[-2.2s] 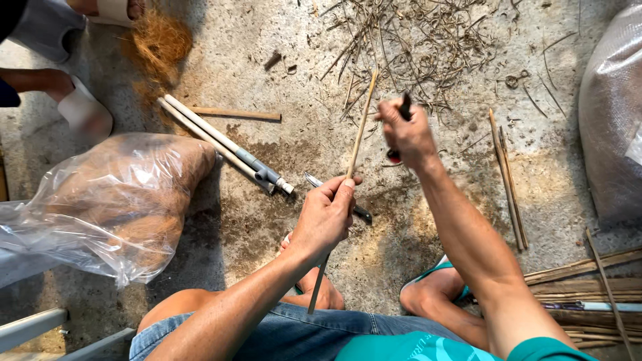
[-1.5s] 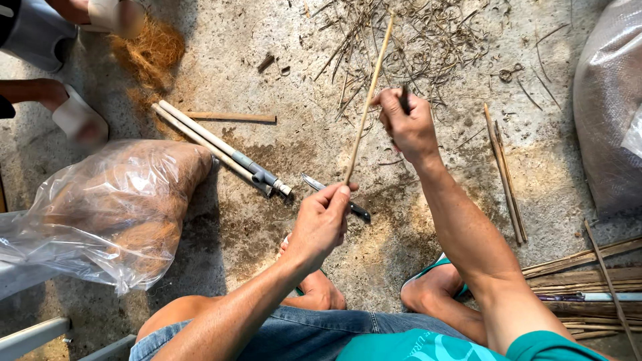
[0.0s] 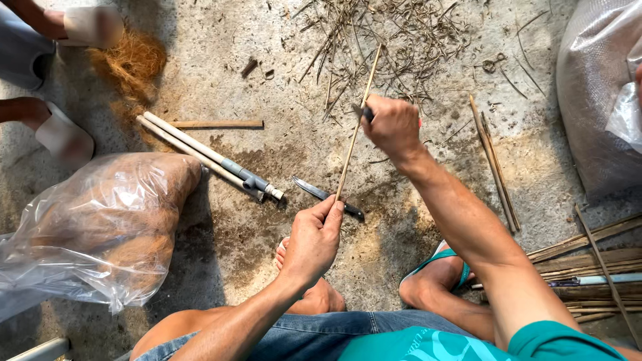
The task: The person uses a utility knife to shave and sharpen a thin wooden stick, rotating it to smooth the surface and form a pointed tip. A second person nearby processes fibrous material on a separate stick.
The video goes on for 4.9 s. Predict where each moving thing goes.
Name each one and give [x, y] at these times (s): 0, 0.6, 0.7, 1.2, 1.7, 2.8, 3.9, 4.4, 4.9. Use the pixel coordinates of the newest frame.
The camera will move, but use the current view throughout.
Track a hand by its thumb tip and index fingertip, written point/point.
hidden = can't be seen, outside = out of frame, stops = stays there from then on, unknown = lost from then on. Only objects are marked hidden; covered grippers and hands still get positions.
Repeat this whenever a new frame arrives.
thin pointed wooden stick: [347, 162] [347, 169] [345, 166] [352, 173] [357, 180] [362, 153] [341, 180] [343, 179] [342, 190]
black utility knife with red end: [386, 117] [388, 112] [383, 123] [397, 108] [408, 103] [397, 116] [396, 115] [390, 117] [405, 100]
left hand: [342, 204]/[351, 206] [344, 206]/[353, 208] [342, 203]/[354, 207] [346, 214]/[353, 218] [349, 219]/[353, 224] [343, 207]/[358, 209] [340, 204]/[339, 185] [339, 206]/[342, 193] [341, 212]/[343, 206]
right hand: [362, 101]/[374, 120] [362, 97]/[379, 116] [363, 104]/[375, 121] [381, 100]/[386, 118] [393, 92]/[395, 108] [385, 89]/[372, 106] [365, 103]/[381, 121] [352, 109]/[378, 123] [382, 92]/[386, 107]

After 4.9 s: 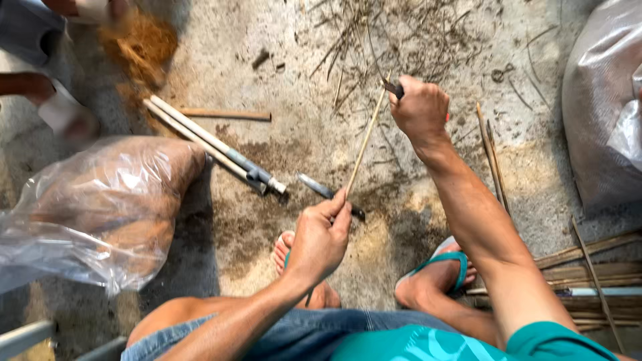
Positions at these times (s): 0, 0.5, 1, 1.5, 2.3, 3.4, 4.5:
thin pointed wooden stick: [351, 185] [353, 188] [343, 180] [346, 187] [352, 185] [342, 176] [369, 132]
black utility knife with red end: [414, 100] [419, 99] [394, 141] [414, 100] [425, 89] [420, 111] [404, 123]
left hand: [350, 206]/[351, 200] [353, 207]/[354, 196] [344, 199]/[343, 180] [346, 206]/[345, 190] [347, 207]/[348, 193] [340, 199]/[336, 174] [338, 196]/[351, 182]
right hand: [392, 91]/[394, 106] [404, 88]/[406, 101] [375, 126]/[382, 142] [393, 95]/[399, 111] [410, 88]/[411, 102] [403, 97]/[416, 114] [394, 96]/[381, 103]

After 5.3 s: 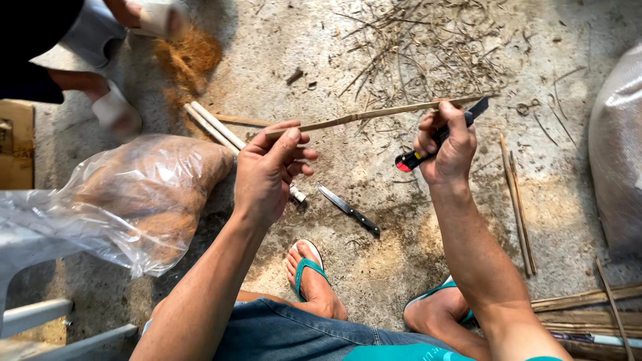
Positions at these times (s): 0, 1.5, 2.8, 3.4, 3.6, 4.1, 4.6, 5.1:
thin pointed wooden stick: [379, 112] [386, 96] [376, 123] [379, 120] [385, 121] [390, 126] [404, 143] [408, 152]
black utility knife with red end: [441, 135] [388, 168] [404, 143] [402, 152] [415, 132] [407, 153] [453, 104] [510, 85]
left hand: [292, 134]/[298, 124] [345, 178]/[353, 184] [356, 192]/[350, 192] [357, 193]/[351, 188] [359, 196]/[354, 192] [360, 202]/[354, 199] [366, 217]/[360, 210] [363, 220]/[356, 214]
right hand: [448, 106]/[438, 112] [354, 157]/[370, 163] [375, 127]/[391, 148] [374, 130]/[387, 148] [388, 116]/[398, 134] [381, 135]/[393, 152] [443, 91]/[439, 108] [494, 77]/[493, 89]

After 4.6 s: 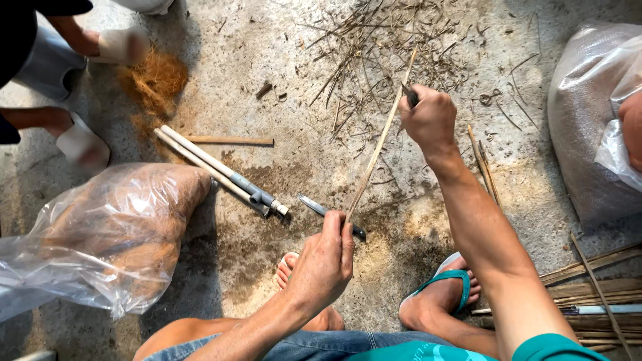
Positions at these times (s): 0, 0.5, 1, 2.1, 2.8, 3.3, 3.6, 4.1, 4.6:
thin pointed wooden stick: [378, 150] [383, 158] [382, 140] [357, 125] [320, 140] [315, 143] [314, 143] [310, 143] [310, 146]
black utility knife with red end: [422, 105] [473, 81] [406, 132] [403, 138] [373, 164] [365, 170] [364, 173] stops
left hand: [351, 227]/[345, 221] [349, 231]/[341, 226] [339, 221]/[332, 211] [272, 159]/[276, 148] [270, 149]/[274, 131] [280, 152]/[285, 140] [280, 151]/[284, 139] [285, 153]/[286, 137] [293, 156]/[293, 140]
right hand: [411, 94]/[409, 111] [457, 74]/[457, 86] [402, 109]/[383, 111] [406, 105]/[389, 110] [377, 128]/[362, 132] [371, 133]/[357, 149] [370, 134]/[355, 150] [372, 134]/[352, 151] [370, 136]/[350, 152]

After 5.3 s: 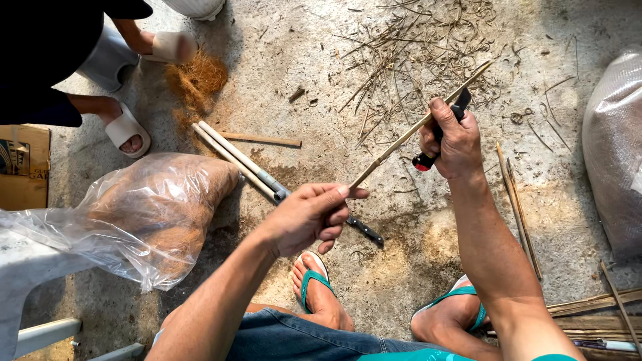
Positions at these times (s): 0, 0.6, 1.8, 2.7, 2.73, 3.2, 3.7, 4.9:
thin pointed wooden stick: [403, 138] [363, 119] [380, 161] [358, 188] [355, 192] [347, 202] [347, 199] [355, 194]
black utility knife with red end: [442, 130] [380, 168] [437, 116] [400, 152] [393, 156] [401, 149] [409, 144] [416, 143]
left hand: [344, 188]/[367, 195] [345, 183]/[354, 184] [356, 209]/[356, 213] [353, 207]/[353, 218] [353, 206]/[354, 215] [349, 205]/[356, 212] [350, 203]/[352, 206] [354, 208]/[354, 214]
right hand: [441, 102]/[431, 120] [348, 160]/[369, 168] [423, 102]/[426, 113] [397, 124]/[381, 140] [390, 130]/[376, 145] [399, 122]/[386, 130] [408, 111]/[394, 112] [418, 111]/[401, 116]

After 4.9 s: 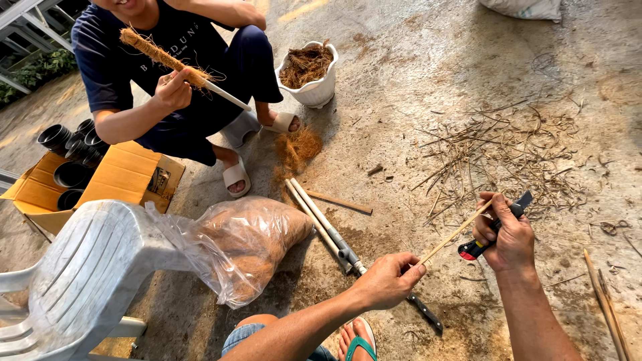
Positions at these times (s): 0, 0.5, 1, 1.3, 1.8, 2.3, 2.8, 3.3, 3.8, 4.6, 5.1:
thin pointed wooden stick: [426, 258] [447, 253] [456, 243] [456, 245] [437, 177] [445, 164] [452, 174] [460, 176] [468, 181] [469, 208] [462, 212]
black utility knife with red end: [496, 226] [522, 221] [516, 223] [516, 223] [491, 220] [466, 224] [462, 225] [481, 211] [489, 216] [526, 203] [521, 204]
left hand: [424, 269]/[422, 276] [427, 275]/[427, 282] [425, 274]/[426, 283] [426, 274]/[426, 283] [407, 235]/[415, 235] [406, 229]/[420, 233] [413, 235]/[425, 239] [417, 238]/[428, 245] [418, 244]/[428, 251] [420, 257]/[427, 263] [418, 256]/[425, 262]
right hand: [502, 197]/[484, 199] [531, 191]/[512, 190] [525, 193]/[506, 192] [524, 193]/[506, 191] [505, 205]/[494, 177] [441, 220]/[447, 193] [437, 219]/[443, 197] [452, 210]/[457, 196] [470, 196]/[472, 187] [518, 182]/[516, 178] [509, 185]/[512, 179]

